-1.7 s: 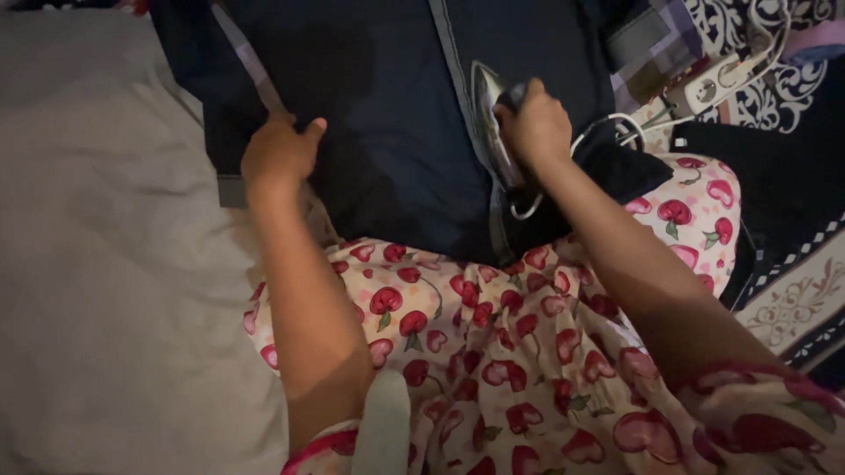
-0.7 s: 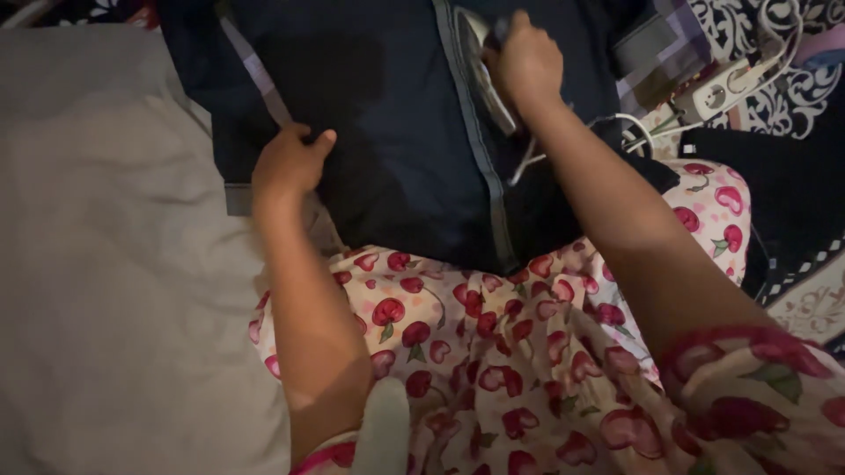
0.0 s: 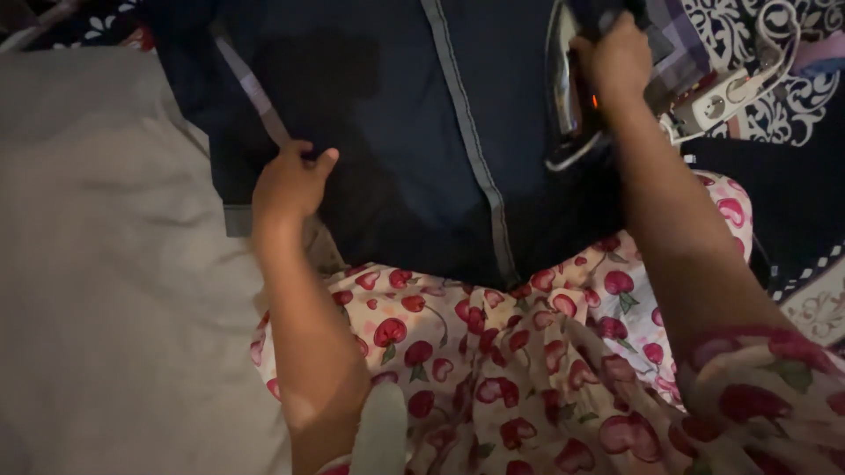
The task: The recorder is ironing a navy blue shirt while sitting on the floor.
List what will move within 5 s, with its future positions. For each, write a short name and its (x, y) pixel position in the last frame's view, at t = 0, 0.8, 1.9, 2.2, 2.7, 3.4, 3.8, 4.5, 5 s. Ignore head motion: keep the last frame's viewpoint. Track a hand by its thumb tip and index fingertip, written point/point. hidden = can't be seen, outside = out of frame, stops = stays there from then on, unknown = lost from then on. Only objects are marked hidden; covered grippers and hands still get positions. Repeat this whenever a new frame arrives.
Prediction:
electric clothes iron: (577, 73) (564, 15) (514, 137) (497, 98) (496, 151) (496, 124) (483, 61) (503, 40) (563, 48)
left hand: (332, 151)/(303, 143) (335, 147)/(306, 140) (339, 145)/(312, 136) (340, 150)/(311, 141) (345, 157)/(318, 142) (346, 158)/(321, 142) (340, 156)/(313, 141) stops
right hand: (573, 45)/(615, 30) outside (508, 126)/(541, 109) (492, 79)/(521, 64) (493, 133)/(523, 121) (491, 107)/(524, 91) (475, 41)/(510, 15) (499, 15)/outside (559, 15)/(600, 0)

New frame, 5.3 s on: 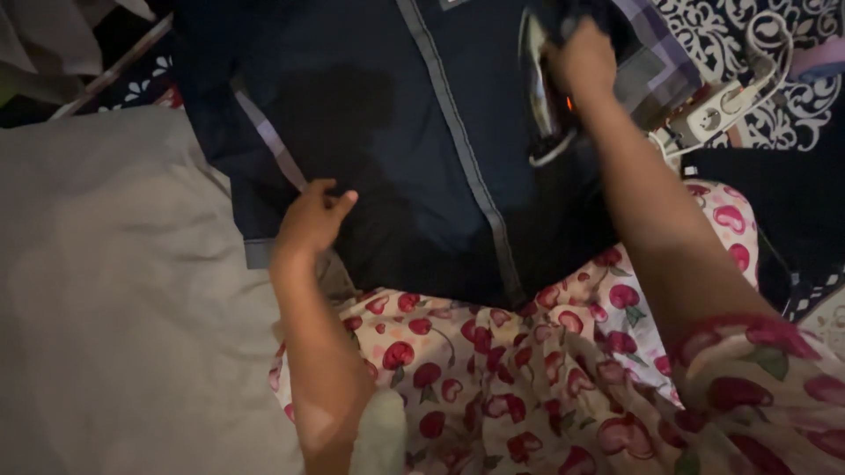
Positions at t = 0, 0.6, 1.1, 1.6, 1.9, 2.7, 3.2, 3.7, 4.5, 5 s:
electric clothes iron: (548, 79) (545, 50) (518, 143) (506, 179) (480, 116) (469, 105) (457, 87) (478, 149) (483, 189) (481, 209)
left hand: (352, 192)/(328, 181) (352, 195)/(327, 182) (353, 197)/(326, 183) (351, 201)/(325, 188) (350, 201)/(325, 187) (349, 203)/(325, 190) (347, 203)/(321, 189) (350, 204)/(325, 190) (348, 204)/(323, 192) (370, 210)/(343, 198)
right hand: (545, 46)/(580, 31) (541, 14)/(565, 2) (510, 128)/(539, 110) (498, 158)/(528, 139) (469, 98)/(496, 73) (457, 91)/(482, 63) (443, 71)/(466, 39) (468, 138)/(494, 113) (477, 193)/(495, 167) (480, 215)/(491, 186)

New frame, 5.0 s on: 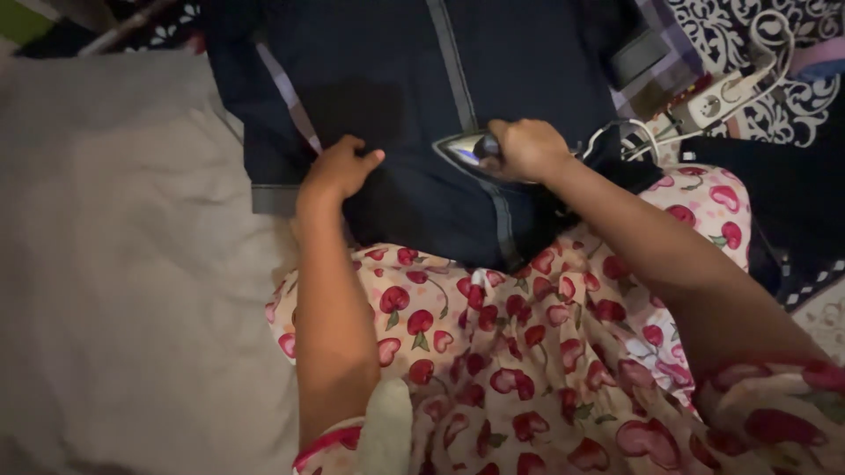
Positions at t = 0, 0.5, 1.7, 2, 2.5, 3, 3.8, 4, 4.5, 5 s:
electric clothes iron: (483, 154) (650, 74) outside (841, 138) (844, 160) stops
navy blue shirt: (436, 95) (432, 43) (474, 57) (466, 43) (474, 56) (437, 36) outside outside outside (427, 8)
left hand: (380, 153)/(357, 143) (393, 197)/(363, 181) (389, 220)/(381, 204) (398, 222)/(389, 205) (382, 218)/(387, 205) (350, 217)/(351, 198) outside outside (327, 161)/(333, 153) (458, 155)/(447, 125)
right hand: (484, 165)/(497, 139) (647, 92)/(676, 69) outside (840, 142)/outside (771, 171)/(811, 161) (615, 152)/(634, 133) outside outside (578, 71)/(571, 61) (487, 134)/(485, 110)

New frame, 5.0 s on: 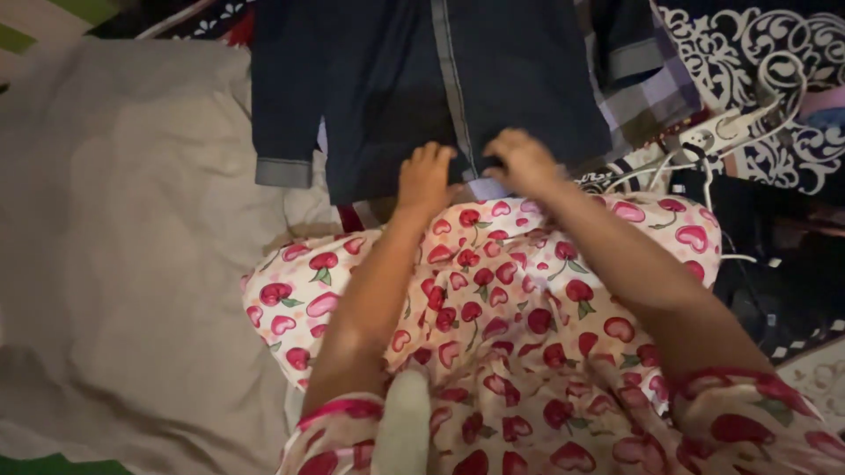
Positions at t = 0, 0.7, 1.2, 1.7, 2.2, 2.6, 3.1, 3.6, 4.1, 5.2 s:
electric clothes iron: (812, 227) (812, 227) (812, 227) (812, 227) (812, 227) (812, 227) (810, 168) (524, 100) (463, 49) (481, 140)
navy blue shirt: (442, 59) (440, 75) (445, 67) (451, 57) (439, 76) stops
left hand: (460, 192)/(452, 164) (460, 190)/(464, 181) (351, 178)/(319, 172) (345, 178)/(330, 176) (415, 170)/(394, 156) (499, 229)/(492, 179) (491, 208)/(491, 181) (487, 183)/(474, 173) (480, 195)/(480, 199) (483, 201)/(487, 207)
right hand: (489, 176)/(488, 154) (486, 161)/(484, 151) (589, 131)/(624, 112) (601, 131)/(612, 129) (665, 138)/(697, 130) (818, 271)/outside (814, 188)/(831, 187) (537, 81)/(559, 67) (472, 33)/(499, 23) (500, 140)/(531, 131)

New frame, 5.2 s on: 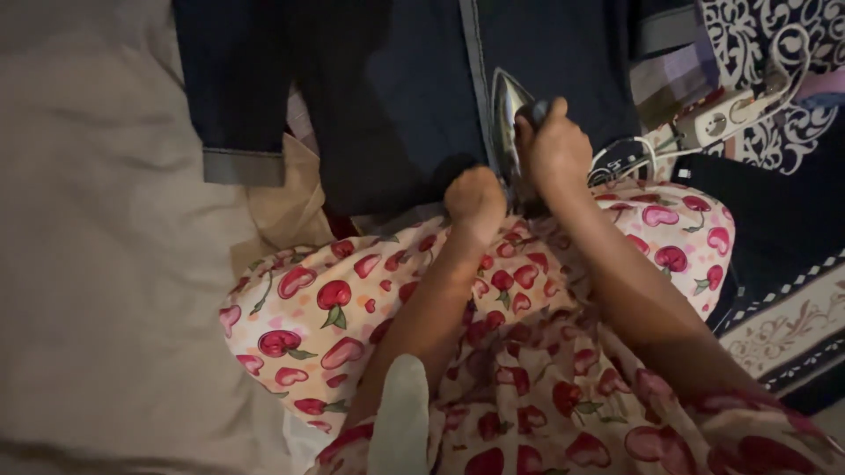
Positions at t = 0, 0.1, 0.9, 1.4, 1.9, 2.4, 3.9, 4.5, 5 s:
electric clothes iron: (518, 135) (517, 122) (517, 96) (512, 105) outside (597, 35) (626, 93) outside (502, 61)
right hand: (520, 118)/(557, 110) (518, 109)/(555, 101) (515, 77)/(549, 67) (513, 89)/(546, 82) outside (599, 6)/outside (624, 66)/(663, 68) outside (504, 43)/(542, 27)

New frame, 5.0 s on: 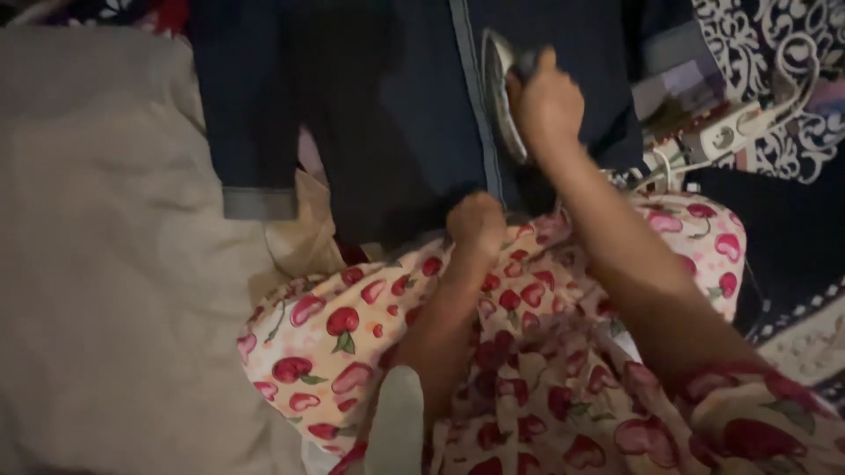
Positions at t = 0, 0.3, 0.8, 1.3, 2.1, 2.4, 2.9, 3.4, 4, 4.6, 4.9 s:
electric clothes iron: (510, 98) (526, 155) (532, 176) (523, 126) (552, 130) (625, 129) (610, 66) (555, 96) (527, 35) (430, 88) (412, 26)
left hand: (487, 200)/(489, 210) (490, 204)/(489, 209) (492, 205)/(494, 211) (495, 206)/(495, 212) (502, 203)/(493, 212) (507, 200)/(497, 209) (502, 200)/(496, 210) (495, 197)/(494, 207) (487, 194)/(460, 190) (378, 150)/(355, 146) (365, 162)/(354, 151)
right hand: (510, 76)/(547, 58) (526, 141)/(561, 136) (532, 161)/(568, 153) (522, 106)/(557, 95) (548, 108)/(586, 98) (631, 98)/(672, 98) (614, 29)/(657, 23) (552, 83)/(593, 57) (522, 10)/outside (420, 72)/(448, 43) outside

